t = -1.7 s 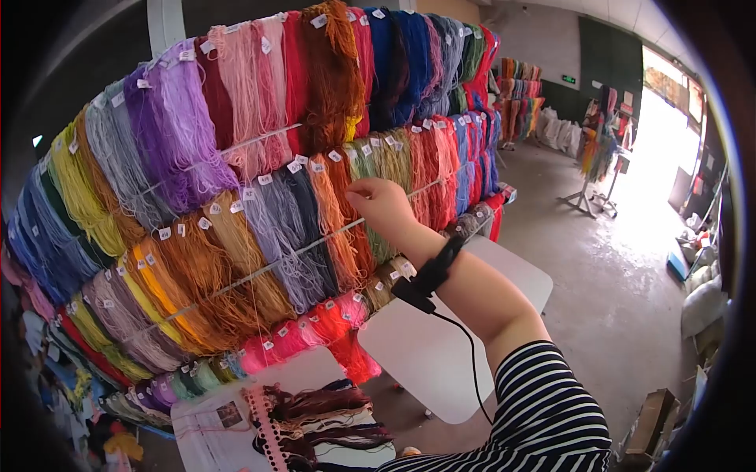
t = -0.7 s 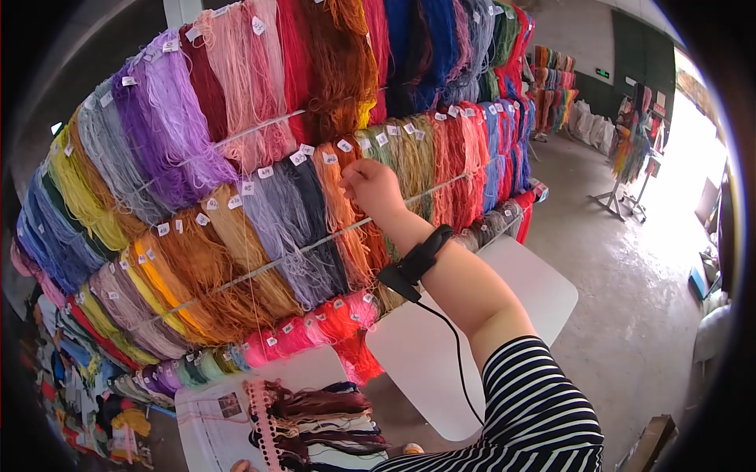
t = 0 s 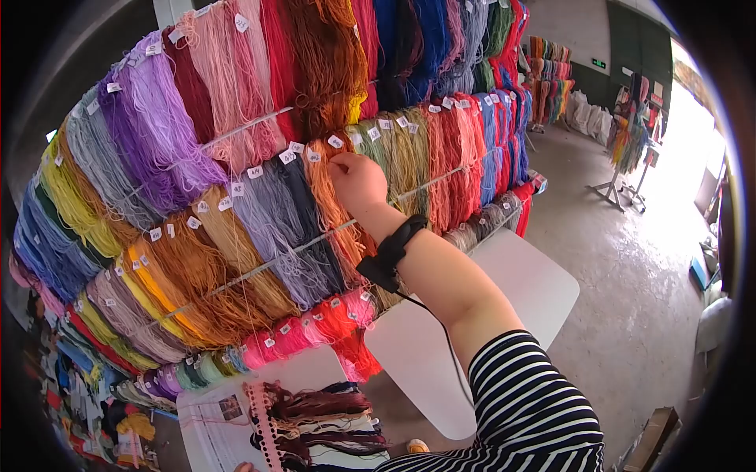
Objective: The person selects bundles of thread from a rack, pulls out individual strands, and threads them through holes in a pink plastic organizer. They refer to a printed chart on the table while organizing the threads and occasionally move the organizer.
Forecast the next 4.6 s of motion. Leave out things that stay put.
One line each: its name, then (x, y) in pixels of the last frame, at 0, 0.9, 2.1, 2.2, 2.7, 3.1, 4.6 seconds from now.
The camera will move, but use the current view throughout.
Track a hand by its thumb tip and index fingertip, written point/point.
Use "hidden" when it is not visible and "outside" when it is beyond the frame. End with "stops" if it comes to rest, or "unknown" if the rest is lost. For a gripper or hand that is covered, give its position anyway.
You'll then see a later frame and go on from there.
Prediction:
pink plastic thread organizer: (265, 427) (265, 427) (276, 437) stops
left hand: (255, 471)/(249, 466) (243, 465)/(242, 461) (242, 407)/(244, 402) (245, 407)/(246, 399) (247, 405)/(246, 394) (238, 407)/(235, 396) (235, 409)/(231, 399)
right hand: (333, 167)/(336, 164) (399, 286)/(394, 310) (251, 402)/(259, 407) (253, 402)/(261, 406) (251, 399)/(265, 405) (251, 403)/(259, 404) (258, 404)/(264, 400)

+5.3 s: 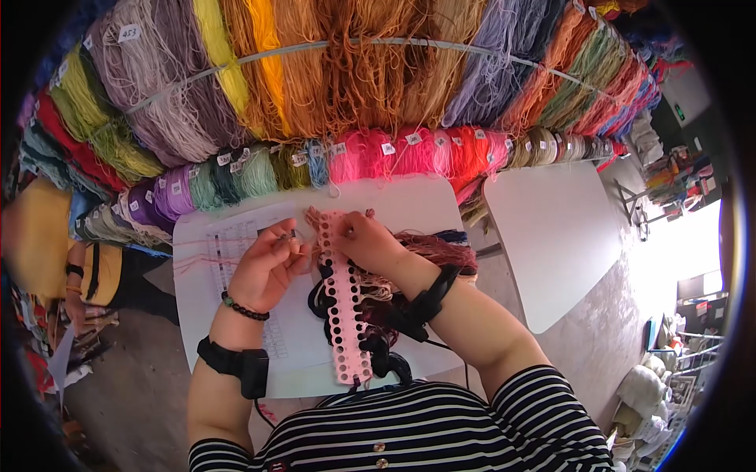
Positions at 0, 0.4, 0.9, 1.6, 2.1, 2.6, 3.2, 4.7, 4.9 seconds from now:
pink plastic thread organizer: (345, 300) (348, 304) (359, 304) (405, 286) (411, 295) (568, 249) (469, 253) (662, 188) (612, 198)
printed paper chart: (254, 286) (254, 286) (254, 286) (254, 286) (254, 286) (401, 316) (442, 293) (647, 210) (560, 209)
orange thread strand: (302, 242) (326, 244) (264, 255) (250, 253) (250, 253) (418, 302) hidden hidden hidden
left hand: (288, 245)/(291, 222) (333, 264)/(330, 221) (191, 256)/(208, 245) (218, 335)/(196, 316) (239, 344)/(210, 317) (352, 344)/(342, 314) (407, 333)/(393, 307) (589, 235)/(585, 212) (522, 235)/(516, 219)
right hand: (338, 240)/(346, 232) (347, 237)/(352, 235) (370, 254)/(374, 256) (413, 251)/(435, 224) (416, 283)/(439, 246) (570, 244)/(580, 210) (457, 247)/(460, 205) (660, 183)/(657, 167) (607, 195)/(602, 176)

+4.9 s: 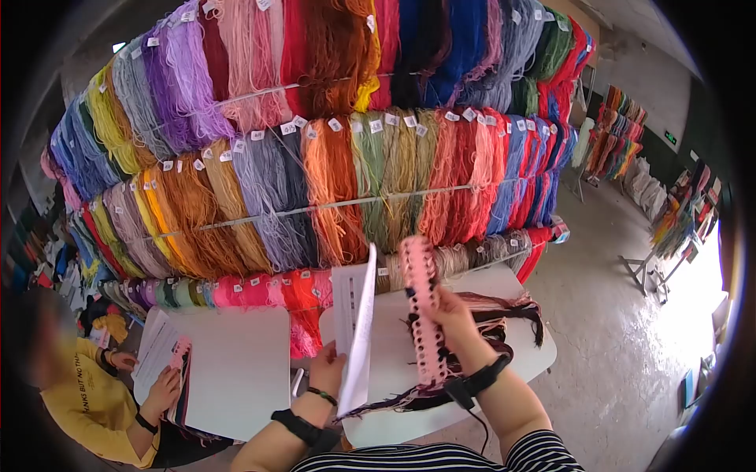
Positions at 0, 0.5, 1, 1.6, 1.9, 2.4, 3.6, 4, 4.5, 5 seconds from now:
pink plastic thread organizer: (424, 310) (432, 298) (424, 313) (435, 317) (418, 325) (413, 342) stops
printed paper chart: (353, 330) (354, 335) (363, 338) (349, 348) (373, 364) (378, 360) stops
brown thread strand: hidden hidden hidden hidden hidden (266, 80) (348, 360) (366, 384) (354, 377) (368, 379)
left hand: (344, 356)/(344, 342) (335, 361)/(329, 340) (335, 362)/(329, 341) (353, 374)/(355, 345) (388, 388)/(392, 361) (281, 50)/(278, 51) (367, 394)/(368, 396) (367, 394)/(370, 397) (358, 384)/(365, 391) (353, 384)/(361, 386)
right hand: (428, 308)/(428, 288) (435, 301)/(446, 273) (429, 309)/(433, 285) (441, 313)/(444, 297) (424, 319)/(431, 304) (414, 340)/(433, 321) (394, 384)/(374, 363) (384, 392)/(383, 380) (365, 392)/(364, 386) (429, 370)/(426, 375)

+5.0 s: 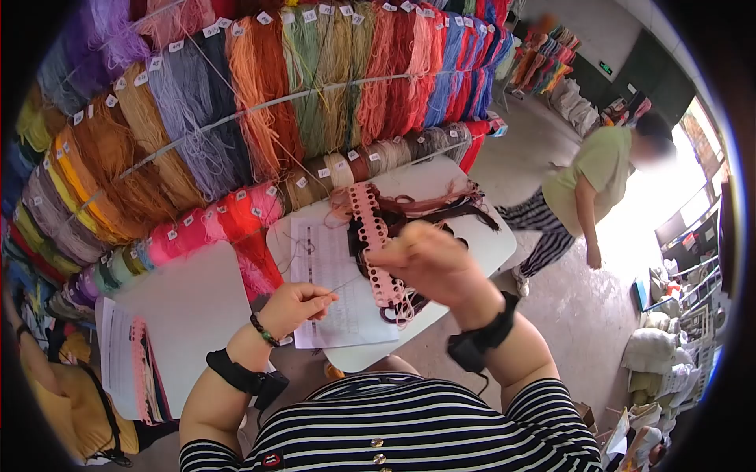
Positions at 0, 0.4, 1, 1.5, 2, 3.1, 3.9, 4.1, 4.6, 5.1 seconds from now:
pink plastic thread organizer: (378, 250) (378, 250) (373, 245) (383, 238) (382, 248) (393, 258) stops
brown thread strand: (347, 283) (500, 239) (355, 212) (365, 209) (352, 215) (364, 224) stops
left hand: (327, 299)/(335, 299) (330, 263)/(335, 263) (349, 216)/(346, 206) (360, 216)/(355, 191) (346, 215)/(339, 202) (368, 230)/(359, 216) (371, 232)/(363, 219) stops
right hand: (423, 245)/(420, 254) (597, 173)/(595, 173) (376, 210)/(377, 215) (385, 207)/(383, 209) (385, 218)/(385, 221) (380, 221)/(380, 229) stops

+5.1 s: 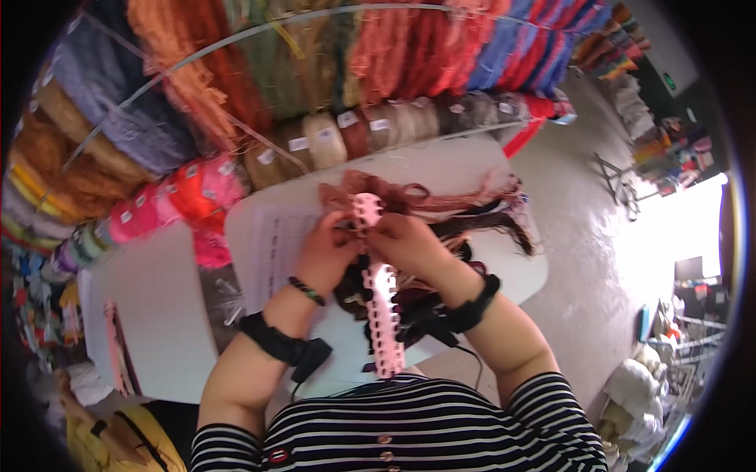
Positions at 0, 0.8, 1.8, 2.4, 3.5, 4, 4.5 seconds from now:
pink plastic thread organizer: (379, 287) (379, 290) (382, 292) (381, 292) (376, 296) (348, 330) (348, 330)
brown thread strand: (350, 232) (356, 237) (346, 239) (344, 240) (280, 233) (244, 258) (244, 258)
left hand: (358, 244)/(351, 217) (357, 251)/(350, 224) (356, 251)/(347, 224) (354, 251)/(347, 223) (194, 200)/(213, 192) (181, 278)/(187, 264) (203, 305)/(213, 294)
right hand: (372, 237)/(376, 242) (369, 246)/(374, 239) (366, 249)/(376, 242) (367, 248)/(378, 240) (364, 250)/(369, 243) (359, 303)/(359, 281) unknown

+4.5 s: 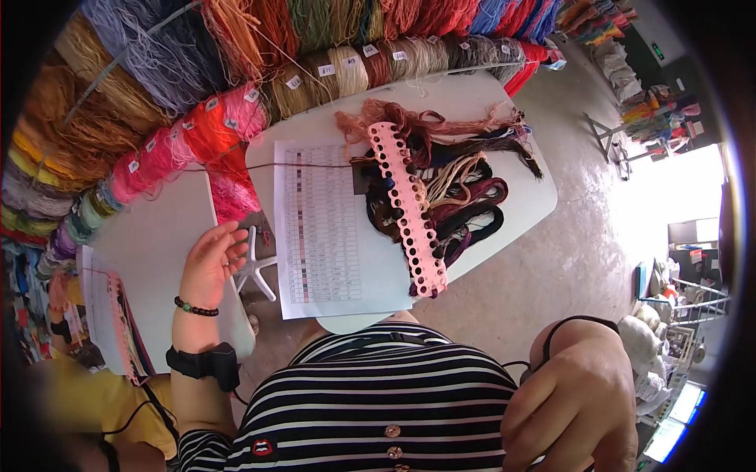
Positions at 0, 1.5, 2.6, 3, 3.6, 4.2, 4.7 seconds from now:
pink plastic thread organizer: (409, 208) (404, 203) (444, 151) (428, 175) stops
printed paper chart: (335, 231) (339, 230) (360, 194) stops
brown thread strand: (278, 165) (278, 165) (310, 128) (292, 141) (287, 146) stops
left hand: (226, 235)/(235, 225) (291, 276)/(289, 276) (318, 242)/(312, 243) (318, 242)/(313, 242) (331, 256)/(309, 235) (334, 256)/(309, 234) (338, 255)/(308, 232)

